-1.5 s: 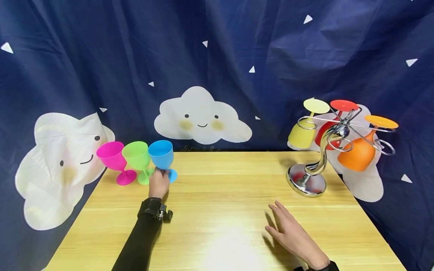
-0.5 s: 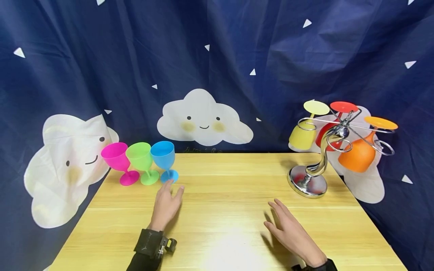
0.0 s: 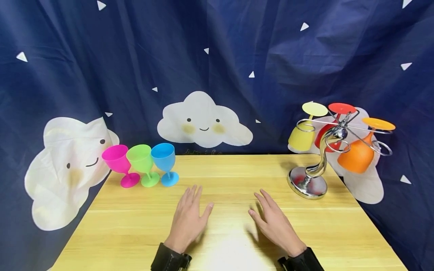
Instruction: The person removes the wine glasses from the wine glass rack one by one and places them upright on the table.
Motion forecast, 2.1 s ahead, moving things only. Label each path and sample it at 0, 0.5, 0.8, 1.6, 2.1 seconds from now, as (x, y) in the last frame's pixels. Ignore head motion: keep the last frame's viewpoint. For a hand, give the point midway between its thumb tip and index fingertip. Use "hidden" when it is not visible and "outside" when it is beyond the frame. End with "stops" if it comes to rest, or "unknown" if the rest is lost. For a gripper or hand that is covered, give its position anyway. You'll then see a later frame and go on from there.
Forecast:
right hand: (252, 202) (244, 199) (247, 194) (293, 122) (312, 106)

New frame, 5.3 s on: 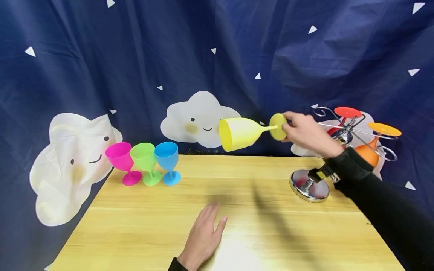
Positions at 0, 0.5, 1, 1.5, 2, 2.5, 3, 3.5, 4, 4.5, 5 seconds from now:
yellow plastic wine glass: (246, 132) (229, 176) (229, 193) (230, 195) (227, 195) (219, 196) (212, 204) (190, 205) (159, 198) (133, 192) (114, 183)
left hand: (222, 211) (220, 200) (230, 208) (229, 210) (227, 209) (220, 211) (208, 218) (189, 217) (164, 210) (141, 204) (122, 195)
right hand: (279, 124) (243, 193) (227, 214) (231, 215) (233, 213) (253, 206) (257, 209) (259, 210) (259, 212) stops

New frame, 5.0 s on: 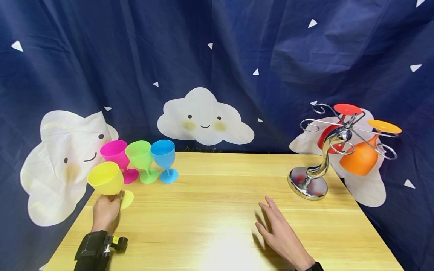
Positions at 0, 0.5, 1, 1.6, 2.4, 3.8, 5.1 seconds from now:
left hand: (118, 194) (115, 193) (112, 198) (185, 204) unknown
right hand: (258, 214) (258, 214) (258, 214) (255, 213) (248, 210) (352, 148) (385, 124)

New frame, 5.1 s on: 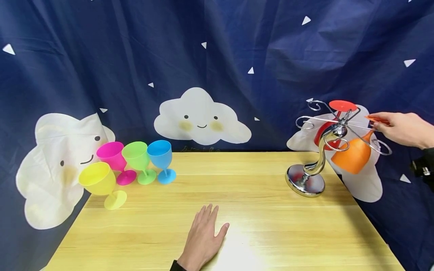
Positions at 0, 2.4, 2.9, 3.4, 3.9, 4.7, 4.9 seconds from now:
orange plastic wine glass: (355, 152) (370, 184) (315, 200) (273, 201) (240, 205) (222, 205) (220, 205)
right hand: (380, 119) (403, 161) (344, 183) (282, 208) (242, 216) (223, 216) (224, 215)

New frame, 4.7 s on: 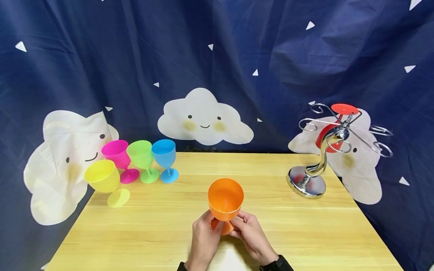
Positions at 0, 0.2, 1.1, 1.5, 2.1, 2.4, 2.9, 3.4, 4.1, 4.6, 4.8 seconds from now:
orange plastic wine glass: (225, 204) (224, 204) (212, 203) (196, 202) (168, 199) (153, 194) (139, 183) (135, 179) stops
left hand: (223, 217) (223, 218) (214, 216) (199, 214) (172, 211) (159, 206) (145, 196) (142, 192) (137, 193) (186, 203) (205, 207)
right hand: (226, 215) (227, 214) (260, 205) (269, 211) (270, 213) (271, 213) (271, 214) (270, 215) (269, 213) (259, 208) (253, 208)

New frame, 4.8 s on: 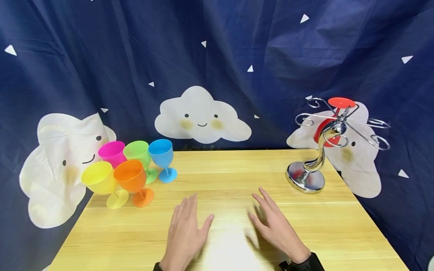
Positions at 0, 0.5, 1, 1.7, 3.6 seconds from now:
left hand: (202, 206) (217, 208) (217, 209) (216, 211) unknown
right hand: (251, 205) (243, 209) (266, 198) (358, 108) unknown

